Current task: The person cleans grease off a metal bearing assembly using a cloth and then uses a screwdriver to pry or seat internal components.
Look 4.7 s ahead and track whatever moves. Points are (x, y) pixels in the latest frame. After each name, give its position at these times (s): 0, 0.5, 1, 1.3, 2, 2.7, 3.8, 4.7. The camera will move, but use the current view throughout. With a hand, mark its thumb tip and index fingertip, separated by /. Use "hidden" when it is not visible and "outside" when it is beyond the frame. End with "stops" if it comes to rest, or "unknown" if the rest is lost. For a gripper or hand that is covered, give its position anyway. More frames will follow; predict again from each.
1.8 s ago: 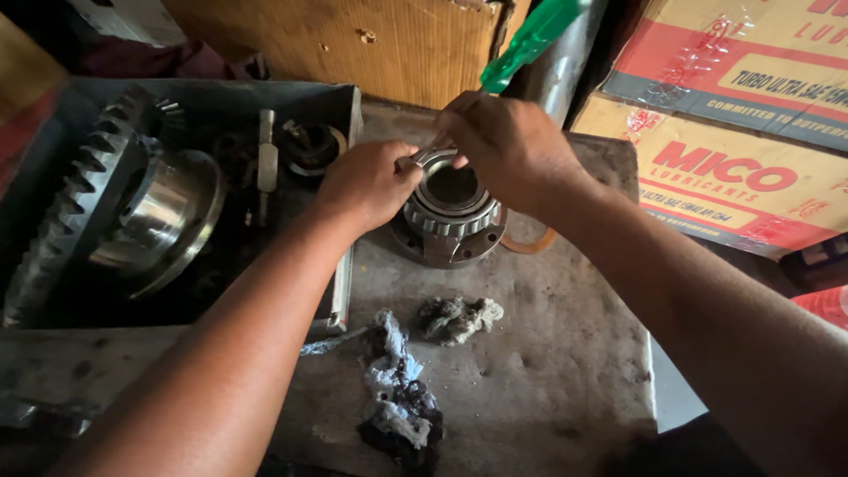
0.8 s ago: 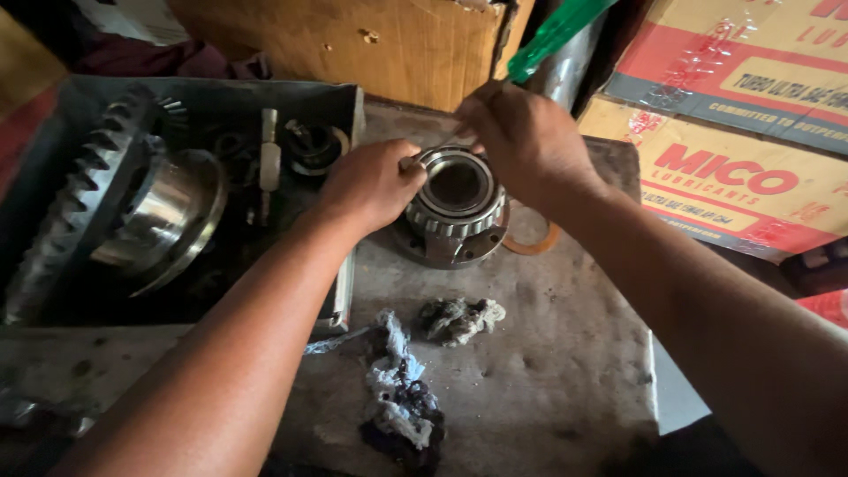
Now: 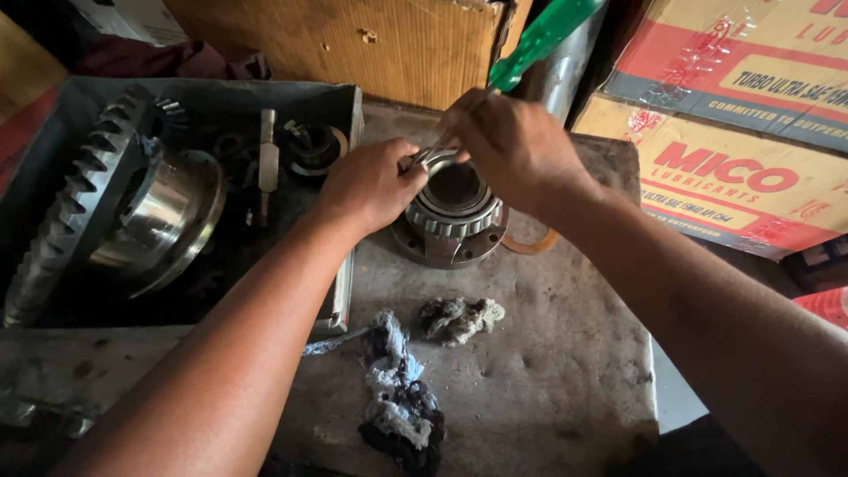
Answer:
green-handled screwdriver: (504, 77) (511, 77) (511, 79) (534, 74) (496, 110) (497, 98) (517, 81) (513, 89)
left hand: (424, 172)/(412, 159) (414, 171)/(397, 176) (415, 159)/(411, 156) (422, 166)/(410, 163) stops
right hand: (457, 116)/(458, 127) (468, 113)/(479, 122) (463, 117)/(466, 121) (479, 104)/(474, 119) (451, 127)/(461, 137) (450, 128)/(454, 141) (464, 116)/(459, 125) (471, 125)/(465, 130)

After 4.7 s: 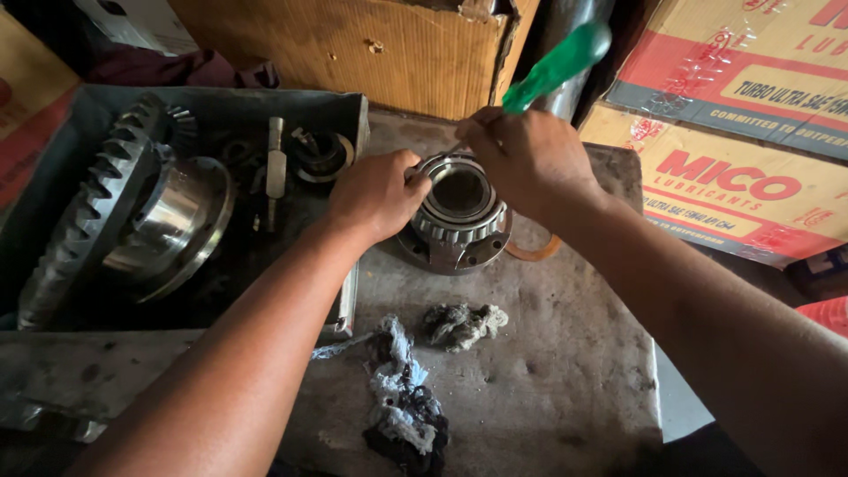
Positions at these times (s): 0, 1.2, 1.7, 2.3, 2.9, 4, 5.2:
right hand: (475, 134)/(469, 139) (457, 136)/(450, 149) (471, 126)/(477, 142) (472, 125)/(469, 137) (459, 127)/(448, 142) (450, 131)/(449, 150) (470, 121)/(474, 148)

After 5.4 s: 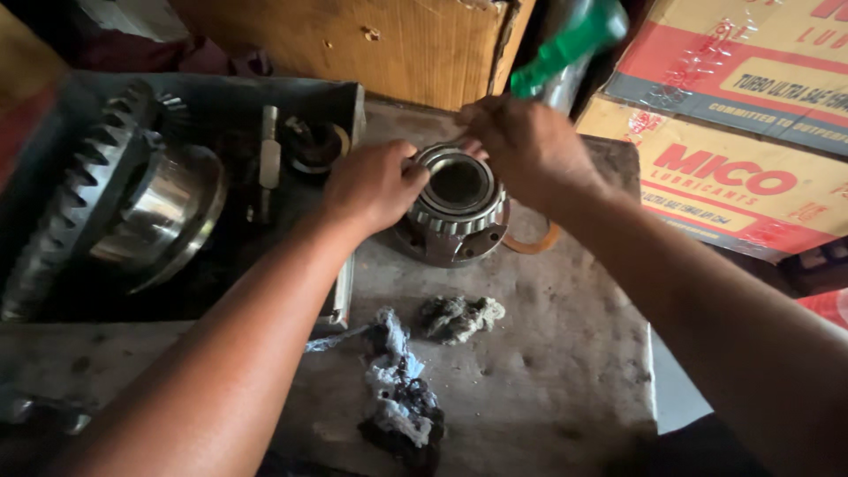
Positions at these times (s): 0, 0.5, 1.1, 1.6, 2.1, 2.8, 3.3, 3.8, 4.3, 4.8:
green-handled screwdriver: (526, 83) (527, 101) (537, 72) (537, 95) (545, 89) (564, 71) (546, 87) (539, 72) (566, 90) (557, 47)
left hand: (426, 172)/(409, 167) (425, 170)/(407, 167) (423, 165)/(423, 146) (426, 161)/(424, 146) (422, 161)/(419, 146) (423, 163)/(415, 146) (423, 164)/(416, 150) (424, 165)/(417, 156) (424, 166)/(418, 153) (423, 161)/(418, 147)
right hand: (474, 115)/(469, 125) (467, 125)/(467, 138) (484, 110)/(487, 142) (478, 120)/(469, 129) (477, 118)/(469, 134) (492, 101)/(483, 127) (479, 115)/(476, 141) (486, 110)/(484, 136) (489, 113)/(483, 136) (503, 95)/(501, 137)

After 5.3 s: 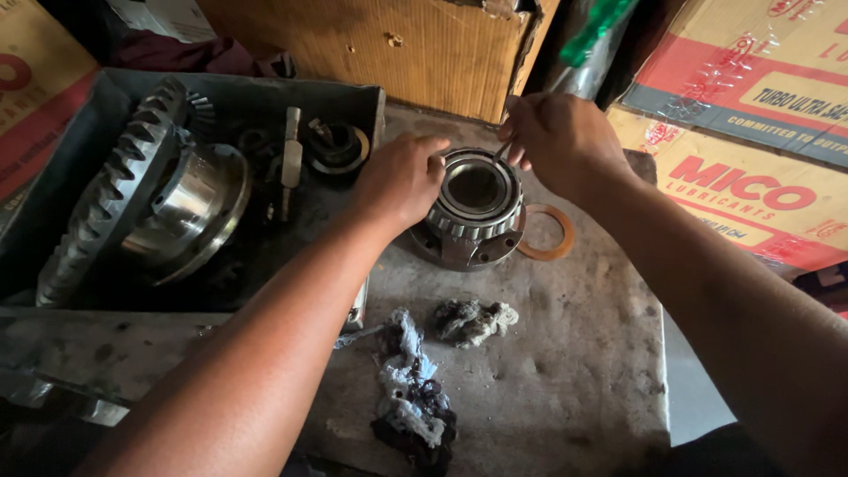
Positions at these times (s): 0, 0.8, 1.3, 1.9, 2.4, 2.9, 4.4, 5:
green-handled screwdriver: (574, 54) (549, 43) (571, 67) (553, 44) (538, 68) (535, 71) (483, 78) (492, 98)
left hand: (437, 160)/(443, 143) (445, 162)/(435, 146) (441, 164)/(432, 156) (446, 170)/(428, 159) (444, 167)/(433, 164) (446, 169)/(433, 162) (446, 166)/(437, 161) (444, 164)/(435, 168)
right hand: (516, 98)/(510, 137) (513, 108)/(518, 152) (508, 113)/(510, 137) (507, 122)/(509, 163) (495, 136)/(504, 172) (486, 146)/(482, 180) (461, 155)/(476, 184) (444, 166)/(460, 182)

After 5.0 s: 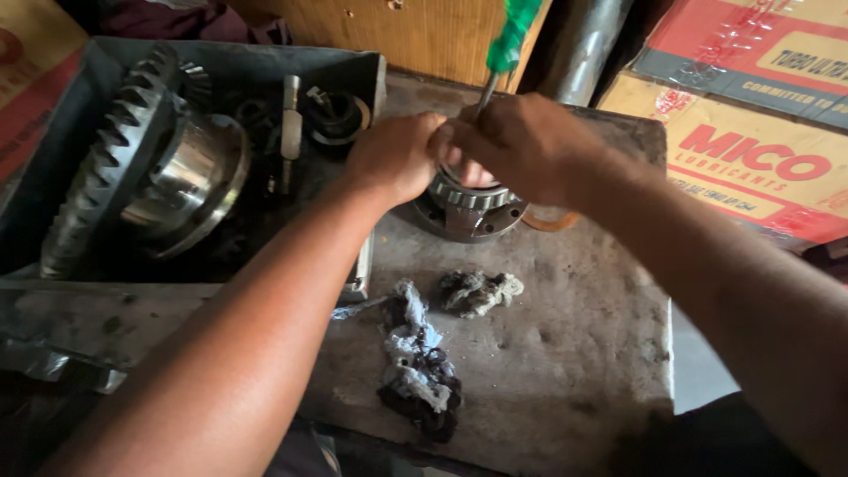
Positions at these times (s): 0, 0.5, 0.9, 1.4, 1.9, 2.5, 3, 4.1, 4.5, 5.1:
green-handled screwdriver: (501, 58) (483, 41) (508, 59) (524, 77) (523, 68) (523, 66) (530, 75) (491, 63) (578, 40) (591, 37)
left hand: (448, 133)/(439, 137) (447, 134)/(440, 132) (447, 135)/(441, 127) (444, 133)/(437, 133) (448, 134)/(441, 124) (444, 138)/(436, 134) (448, 133)/(440, 128) (450, 151)/(417, 154) (444, 129)/(436, 116) (440, 128)/(435, 120)
right hand: (449, 133)/(465, 150) (461, 130)/(479, 161) (457, 138)/(481, 172) (455, 132)/(459, 151) (453, 128)/(453, 156) (458, 134)/(454, 149) (451, 133)/(456, 157) (471, 156)/(485, 154) (513, 127)/(505, 151) (510, 134)/(519, 151)

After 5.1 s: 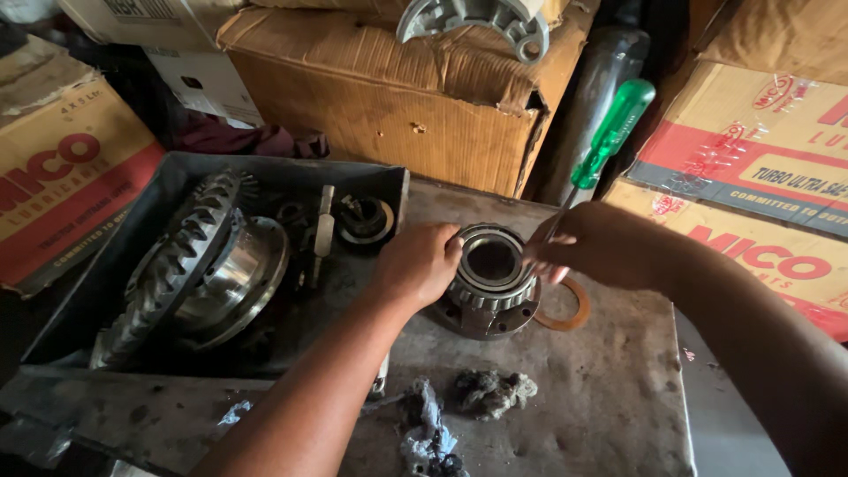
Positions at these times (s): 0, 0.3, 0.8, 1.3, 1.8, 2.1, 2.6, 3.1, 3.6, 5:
green-handled screwdriver: (584, 176) (595, 176) (575, 168) (586, 165) (585, 184) (583, 182) (583, 170) (573, 177) (573, 170) (498, 190)
left hand: (459, 239)/(455, 230) (459, 239)/(456, 233) (459, 241)/(455, 233) (459, 242)/(454, 231) (459, 242)/(455, 232) (460, 241)/(454, 231) (462, 245)/(456, 233) (459, 243)/(453, 233) (459, 243)/(455, 231) (512, 216)/(497, 198)
right hand: (520, 250)/(529, 262) (532, 246)/(534, 251) (522, 246)/(522, 263) (532, 240)/(534, 257) (516, 260)/(524, 280) (516, 258)/(520, 277) (525, 250)/(532, 268) (518, 258)/(522, 262) (516, 254)/(527, 263) (503, 269)/(508, 264)

